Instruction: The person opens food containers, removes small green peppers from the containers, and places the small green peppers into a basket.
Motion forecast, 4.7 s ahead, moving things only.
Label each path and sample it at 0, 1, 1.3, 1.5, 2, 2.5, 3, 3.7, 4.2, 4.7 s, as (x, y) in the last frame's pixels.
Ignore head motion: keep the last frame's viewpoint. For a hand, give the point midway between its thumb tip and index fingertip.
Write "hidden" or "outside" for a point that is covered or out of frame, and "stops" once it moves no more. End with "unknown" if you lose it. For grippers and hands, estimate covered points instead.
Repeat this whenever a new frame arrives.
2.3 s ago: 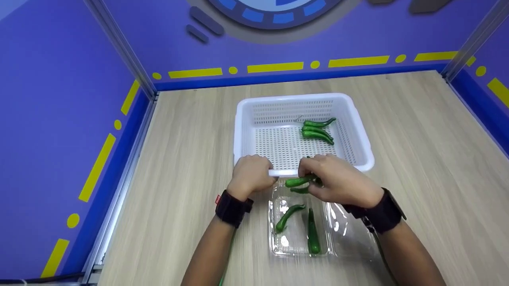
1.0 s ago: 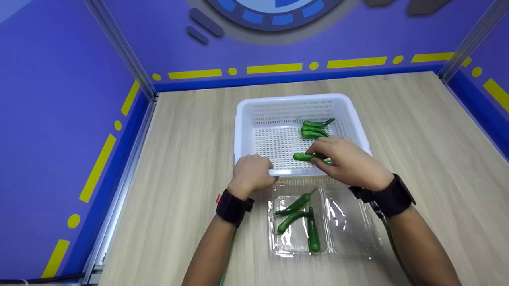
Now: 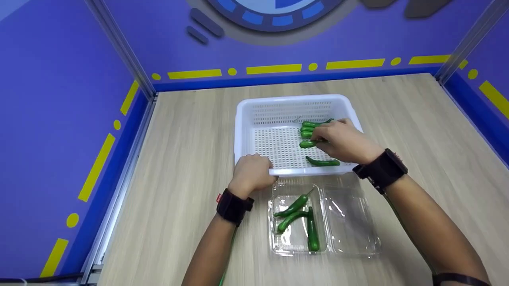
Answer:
right hand: (317, 148) (318, 142) (316, 141) (315, 143) (317, 145) (319, 146) (324, 143) (325, 143) (320, 141) (319, 137)

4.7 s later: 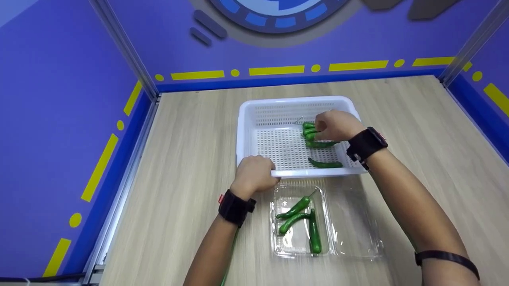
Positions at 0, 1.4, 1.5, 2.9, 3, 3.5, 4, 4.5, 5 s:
right hand: (321, 139) (330, 125) (330, 127) (314, 174) (312, 180) (299, 201) (295, 211) (291, 218) (289, 218)

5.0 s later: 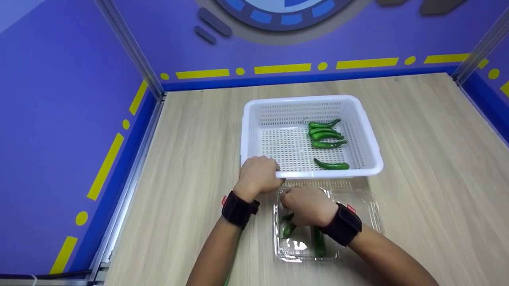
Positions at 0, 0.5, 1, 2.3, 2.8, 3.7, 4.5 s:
small green pepper with long stem: (289, 216) (289, 216) (291, 220) (295, 220) (299, 214) (310, 193) (314, 169)
right hand: (294, 220) (297, 222) (298, 225) (301, 217) (299, 221) (303, 198) (309, 173)

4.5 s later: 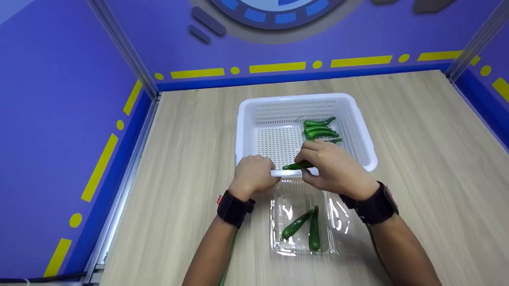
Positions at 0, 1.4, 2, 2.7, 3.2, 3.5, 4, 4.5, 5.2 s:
small green pepper with long stem: (301, 165) (311, 142) (316, 143) (317, 148) (316, 147) (316, 148) (317, 147) (322, 147) (324, 148)
right hand: (304, 171) (314, 146) (323, 146) (326, 150) (327, 145) (326, 145) (327, 146) (328, 146) (323, 142)

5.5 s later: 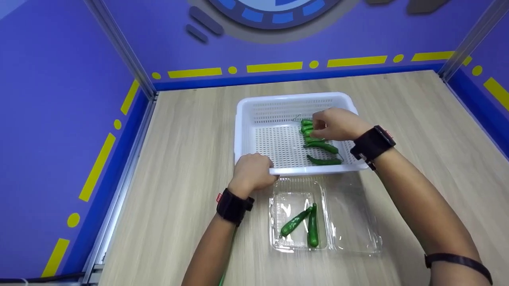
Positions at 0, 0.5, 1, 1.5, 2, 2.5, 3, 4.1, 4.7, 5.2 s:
right hand: (317, 138) (310, 140) (308, 151) (309, 165) (306, 182) (296, 214) (294, 219) (301, 222) (304, 220) (305, 219)

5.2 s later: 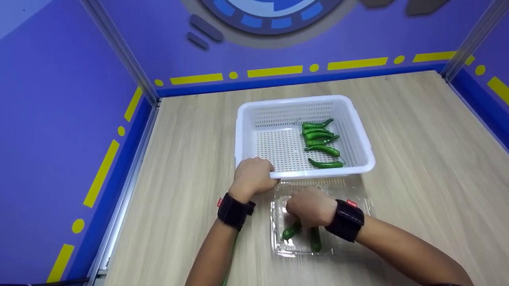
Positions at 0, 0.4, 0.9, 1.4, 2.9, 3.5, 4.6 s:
curved small green pepper: (296, 227) (292, 222) (296, 217) (297, 207) (324, 136) (322, 142) (320, 145)
right hand: (307, 223) (304, 218) (308, 215) (308, 208) (332, 143) (330, 148) (333, 148)

